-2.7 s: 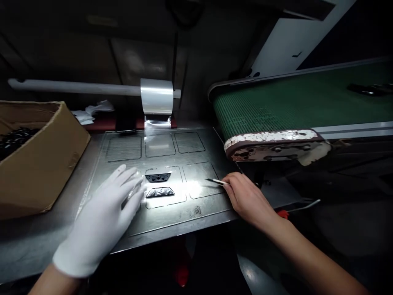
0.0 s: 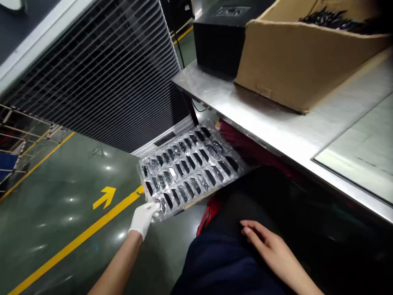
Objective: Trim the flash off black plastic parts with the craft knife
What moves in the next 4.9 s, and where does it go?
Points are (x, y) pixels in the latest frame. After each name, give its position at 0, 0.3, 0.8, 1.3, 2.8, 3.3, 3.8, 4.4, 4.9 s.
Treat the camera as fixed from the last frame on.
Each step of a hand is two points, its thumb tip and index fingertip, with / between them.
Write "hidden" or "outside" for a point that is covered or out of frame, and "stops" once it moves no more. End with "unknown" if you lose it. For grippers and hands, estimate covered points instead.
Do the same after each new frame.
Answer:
black plastic part: (158, 206) (161, 205) (170, 204) hidden hidden hidden hidden hidden hidden
left hand: (159, 203)/(158, 207) (163, 203)/(159, 206) (171, 202)/(165, 202) unknown
right hand: (244, 229)/(240, 224) (277, 239)/(270, 231) (302, 255)/(288, 249) (312, 263)/(295, 251) unknown

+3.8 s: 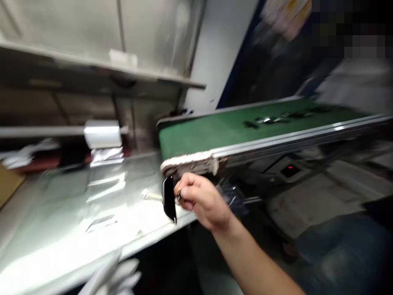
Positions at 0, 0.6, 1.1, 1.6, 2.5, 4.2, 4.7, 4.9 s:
black plastic part: (169, 198) outside outside outside outside hidden hidden hidden
black plastic sprue: (179, 195) outside outside outside outside hidden hidden hidden
left hand: (150, 251)/(145, 219) outside outside outside outside unknown
right hand: (181, 186)/(182, 188) outside outside outside outside unknown

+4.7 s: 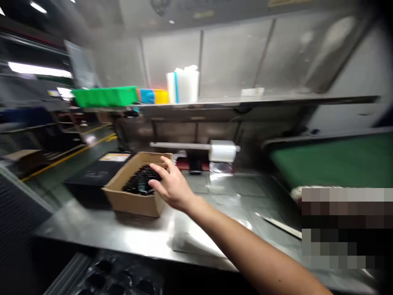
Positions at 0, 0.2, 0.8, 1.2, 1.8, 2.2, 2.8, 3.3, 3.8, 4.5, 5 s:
craft knife: (284, 227) (284, 227) outside outside outside outside outside (287, 235) (281, 232) outside outside
right hand: (149, 184)/(150, 167) (230, 220)/(224, 210) outside outside outside outside outside (281, 237)/(275, 224) (294, 238)/(284, 229) outside/(272, 292) outside/(270, 288)

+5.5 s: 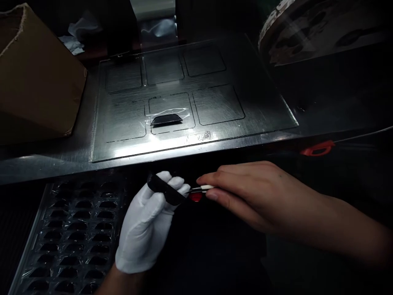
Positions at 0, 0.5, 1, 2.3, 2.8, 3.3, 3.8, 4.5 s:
craft knife: (206, 188) (191, 193) (210, 141) (281, 80) (235, 100) (258, 123) (240, 165) (213, 182)
black plastic part: (168, 190) (161, 193) (156, 187) (207, 172) (205, 201) (206, 175) (200, 188) hidden
left hand: (160, 188)/(166, 175) (156, 191)/(158, 176) (152, 187)/(156, 172) (199, 166)/(208, 155) (179, 214)/(219, 191) (194, 182)/(206, 160) (186, 189)/(201, 168) unknown
right hand: (212, 196)/(198, 187) (201, 197)/(197, 190) (219, 153)/(202, 141) (258, 169)/(259, 178) (243, 100)/(236, 94) (261, 133)/(245, 115) (244, 172)/(227, 160) (227, 190)/(212, 188)

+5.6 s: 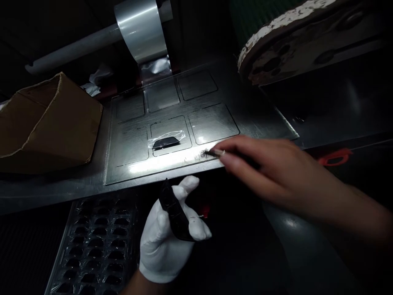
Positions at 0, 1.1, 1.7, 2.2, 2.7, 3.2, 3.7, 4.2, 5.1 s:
craft knife: (219, 152) (235, 120) (235, 120) (235, 120) (235, 120) (235, 120) (235, 120) (228, 115) (212, 120)
black plastic part: (174, 211) (188, 197) (188, 198) (193, 205) (154, 201) (151, 191) (164, 131) stops
red air blow gun: (335, 157) (352, 215) (247, 210) outside (336, 158) stops
left hand: (165, 209)/(183, 192) (187, 194)/(190, 194) (187, 199)/(186, 193) (195, 207)/(195, 197) (145, 206)/(147, 189) (145, 197)/(153, 172) unknown
right hand: (220, 161)/(207, 151) (322, 225)/(307, 209) (247, 221)/(249, 219) (376, 183)/(374, 169) (223, 183)/(223, 184) (159, 189)/(162, 191) (168, 127)/(175, 127) (235, 118)/(232, 116) (223, 116)/(214, 117)

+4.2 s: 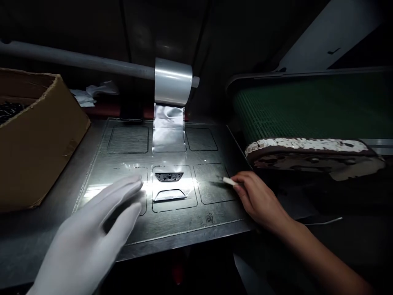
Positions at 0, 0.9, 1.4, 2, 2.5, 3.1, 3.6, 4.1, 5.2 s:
craft knife: (231, 181) (219, 183) (225, 176) (230, 179) stops
black plastic part: (170, 195) (170, 195) (174, 197) (146, 224) (102, 286) outside hidden hidden hidden
black plastic part: (169, 176) (169, 176) (169, 176) (169, 176) (154, 187) hidden hidden (172, 188) (189, 182)
right hand: (237, 186)/(232, 181) (230, 183)/(220, 179) (236, 180)/(232, 167) (188, 214)/(173, 202) (139, 229)/(130, 212) outside outside (171, 268)/(166, 269) (173, 263)/(171, 256)

